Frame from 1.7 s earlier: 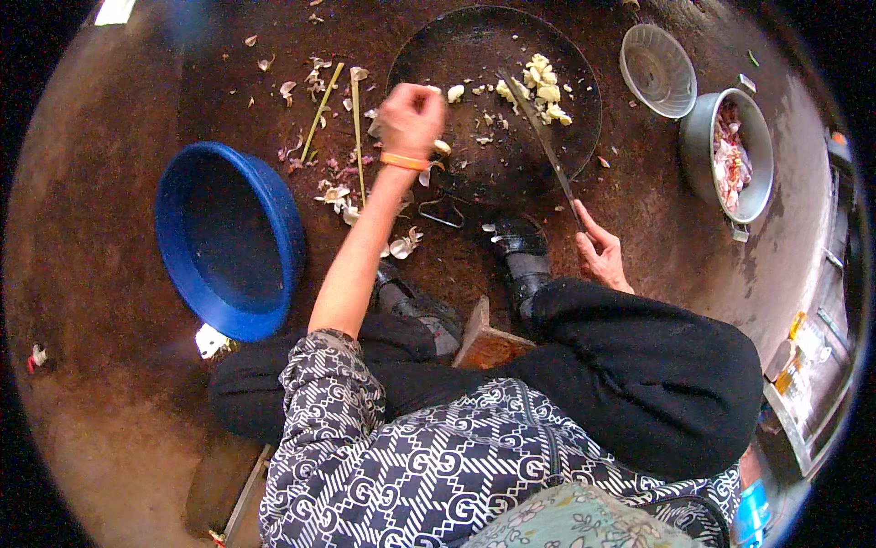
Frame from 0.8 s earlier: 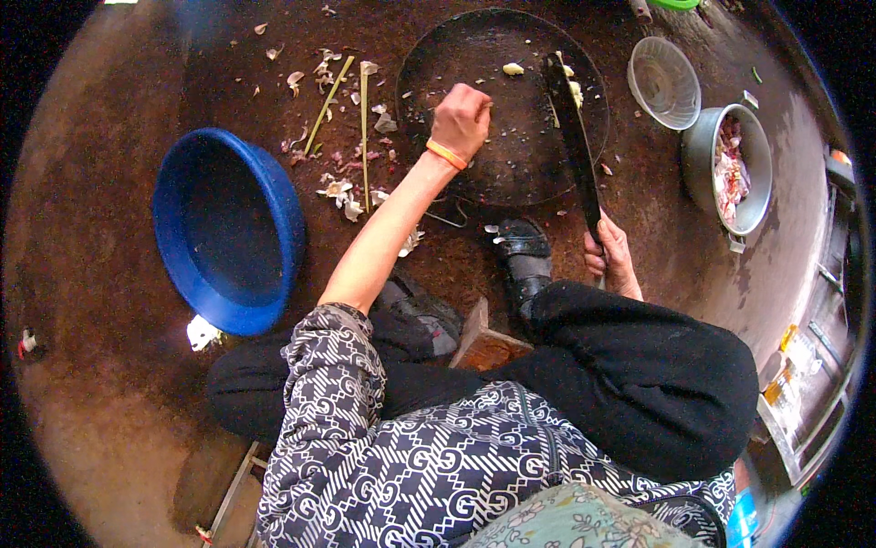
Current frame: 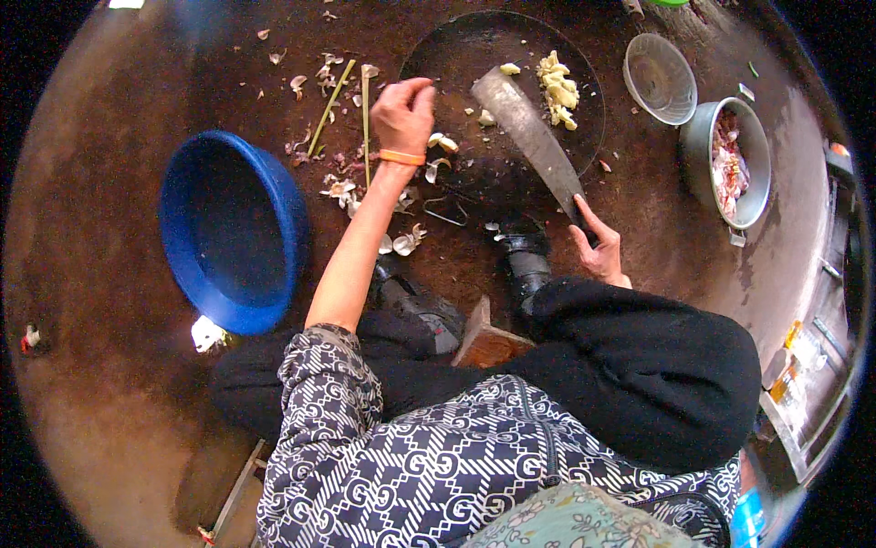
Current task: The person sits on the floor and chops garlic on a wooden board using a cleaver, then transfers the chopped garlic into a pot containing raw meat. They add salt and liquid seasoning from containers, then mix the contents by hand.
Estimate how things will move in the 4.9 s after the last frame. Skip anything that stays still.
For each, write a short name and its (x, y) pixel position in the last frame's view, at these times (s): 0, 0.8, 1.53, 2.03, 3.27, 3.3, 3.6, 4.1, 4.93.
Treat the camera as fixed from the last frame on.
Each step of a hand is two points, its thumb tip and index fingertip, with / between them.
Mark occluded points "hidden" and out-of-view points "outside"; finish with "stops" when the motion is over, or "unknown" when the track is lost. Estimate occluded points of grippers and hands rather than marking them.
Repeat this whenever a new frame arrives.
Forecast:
long steel cleaver: (530, 133) (564, 120) (575, 116) (564, 108) (564, 113) (564, 114) (572, 114) (556, 119) (554, 135)
left hand: (429, 88)/(426, 83) (493, 122)/(490, 121) (506, 64)/(503, 63) (482, 86)/(481, 87) (495, 114)/(487, 108) (499, 114)/(490, 110) (503, 93)/(496, 89) (393, 72)/(388, 65) (464, 129)/(459, 124)
right hand: (574, 227)/(580, 197) (580, 228)/(589, 200) (584, 224)/(595, 196) (580, 222)/(591, 191) (585, 220)/(588, 189) (585, 221)/(589, 190) (587, 219)/(593, 191) (581, 216)/(581, 190) (593, 221)/(574, 209)

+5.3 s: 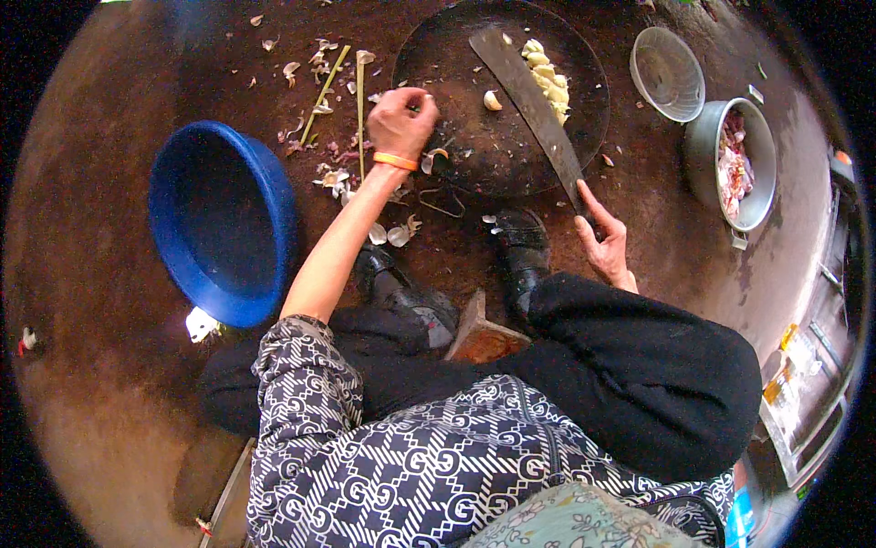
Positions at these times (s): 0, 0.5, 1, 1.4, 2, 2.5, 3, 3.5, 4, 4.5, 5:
long steel cleaver: (531, 105) (514, 123) (532, 108) (500, 125) (523, 103) (606, 148) (579, 127) (603, 129) (615, 139) (594, 139) (592, 134)
left hand: (426, 98)/(422, 96) (374, 86)/(367, 85) (446, 83)/(440, 79) (368, 82)/(368, 81) (382, 79)/(380, 78) (508, 108)/(498, 98) (469, 83)/(461, 83) (476, 82)/(467, 80) (555, 85)/(565, 76) (519, 94)/(504, 90) (480, 124)/(484, 121)
right hand: (576, 219)/(581, 183) (566, 211)/(569, 180) (573, 203)/(579, 172) (553, 203)/(550, 171) (574, 200)/(577, 169) (598, 243)/(612, 220) (581, 237)/(595, 212) (597, 227)/(606, 200) (604, 229)/(609, 201) (592, 231)/(604, 205) (589, 231)/(605, 202)

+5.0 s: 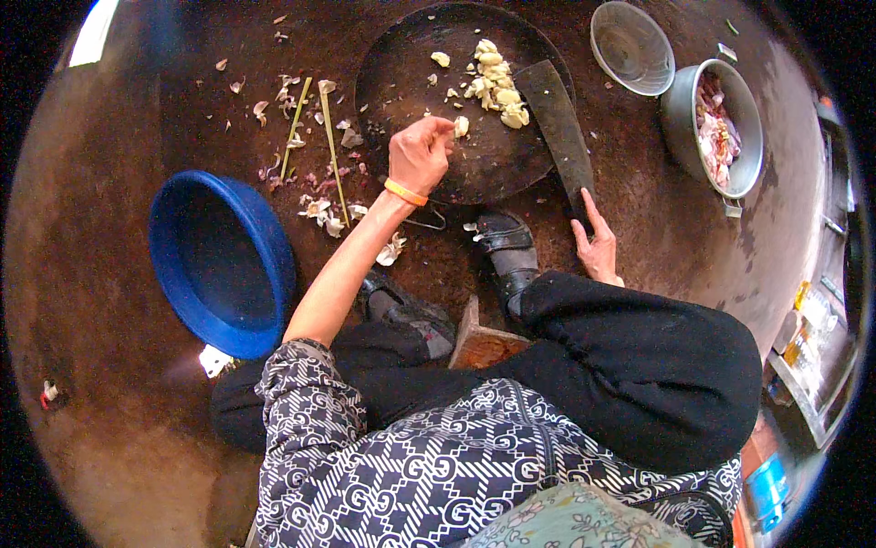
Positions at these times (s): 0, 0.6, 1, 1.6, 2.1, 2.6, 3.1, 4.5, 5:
long steel cleaver: (557, 126) (561, 126) (549, 91) stops
left hand: (446, 134)/(450, 131) (449, 160)/(464, 148) (466, 141)/(467, 136) (482, 150)/(483, 144) (322, 103)/(303, 84) (485, 122)/(480, 103) (482, 109)/(475, 109) (370, 125)/(359, 110) (340, 123)/(337, 110)
right hand: (576, 223)/(587, 191) (581, 218)/(597, 186) (550, 171)/(552, 149) (502, 137)/(503, 130) (463, 136)/(456, 120) (510, 109)/(509, 101) (531, 114)/(530, 106) (513, 116)/(505, 100) (524, 107)/(523, 89)

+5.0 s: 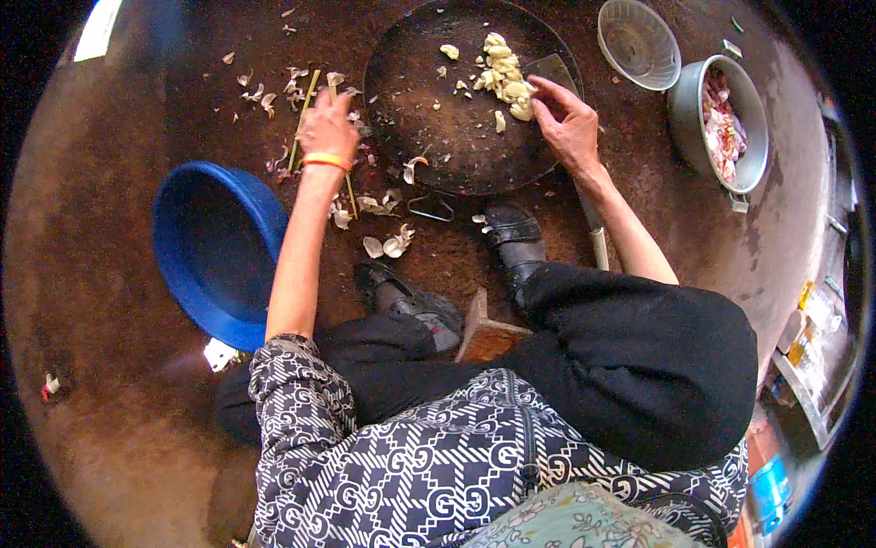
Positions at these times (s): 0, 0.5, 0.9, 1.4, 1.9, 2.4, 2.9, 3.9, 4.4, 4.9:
long steel cleaver: (560, 81) (568, 119) (567, 119) (567, 120) (568, 121) (571, 111) (518, 95) (532, 87) stops
left hand: (349, 114)/(347, 101) (505, 56)/(499, 33) (509, 109)/(509, 98) (500, 96)/(495, 91) (525, 98)/(521, 94) (401, 88)/(397, 88) (454, 124)/(422, 85) (460, 58)/(452, 46) (365, 63)/(370, 56) (479, 134)/(450, 90)
right hand: (533, 100)/(533, 81) (580, 210)/(601, 174) (583, 216)/(602, 174) (583, 215)/(601, 173) (582, 216)/(602, 173) (590, 207)/(593, 174) (566, 186)/(568, 145) stops

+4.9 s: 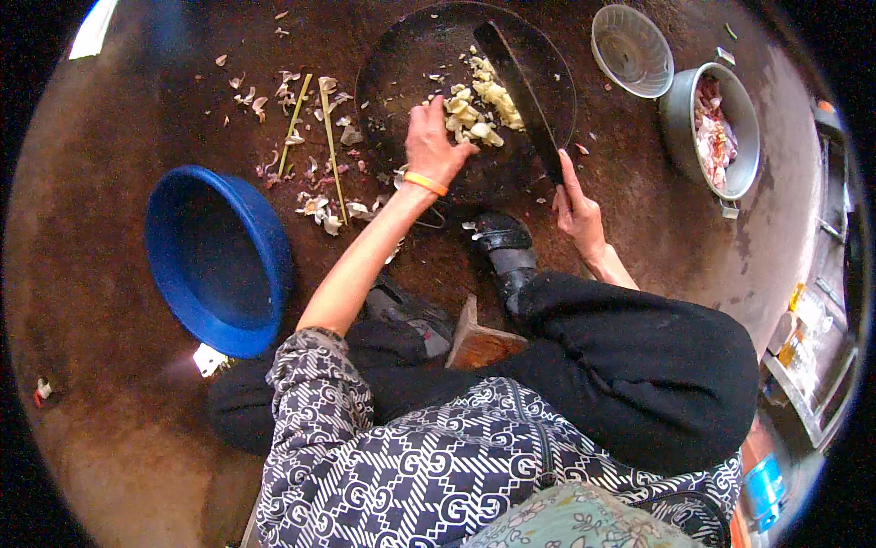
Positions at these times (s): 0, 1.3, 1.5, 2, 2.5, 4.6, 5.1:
long steel cleaver: (521, 93) (550, 84) (559, 88) (553, 92) (505, 105) (473, 111) (490, 82)
left hand: (470, 141)/(442, 97) (497, 159)/(502, 159) (482, 73)/(480, 68) (496, 65)/(486, 59) (451, 86)/(445, 80) (342, 114)/(327, 113) (451, 128)/(431, 92)
right hand: (558, 193)/(563, 151) (573, 180)/(586, 143) (577, 182)/(589, 147) (572, 187)/(582, 150) (556, 198)/(557, 158) (534, 201)/(529, 161) (561, 181)/(550, 134)

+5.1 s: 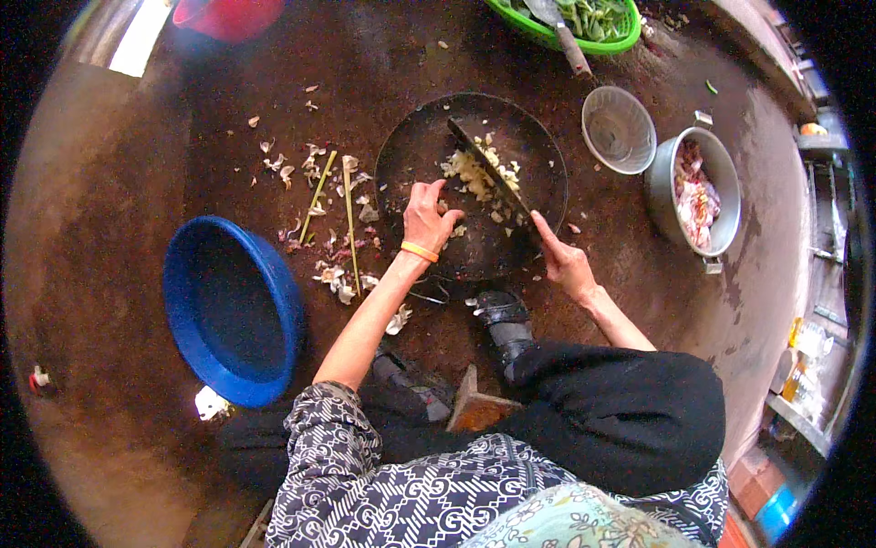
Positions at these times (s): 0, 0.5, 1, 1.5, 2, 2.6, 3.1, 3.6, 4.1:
long steel cleaver: (490, 169) (534, 147) (532, 180) (534, 184) (526, 181) (572, 189) (522, 238) (699, 259) (713, 247)
pile of peeled garlic pieces: (479, 173) (479, 173) (479, 173) (479, 173) (479, 173) (494, 188) (496, 192) (715, 211) hidden
left hand: (454, 211)/(438, 177) (466, 166)/(461, 148) (447, 48)/(451, 42) (444, 61)/(443, 51) (478, 180)/(474, 168) (475, 231)/(466, 156) (500, 225)/(478, 164) (689, 236)/(699, 168) (502, 248)/(473, 196)
right hand: (553, 258)/(542, 216) (579, 248)/(572, 205) (576, 275)/(571, 233) (567, 272)/(569, 238) (573, 262)/(573, 227) (585, 260)/(595, 233) (549, 283)/(549, 254) (694, 313)/(706, 285) (703, 321)/(717, 297)

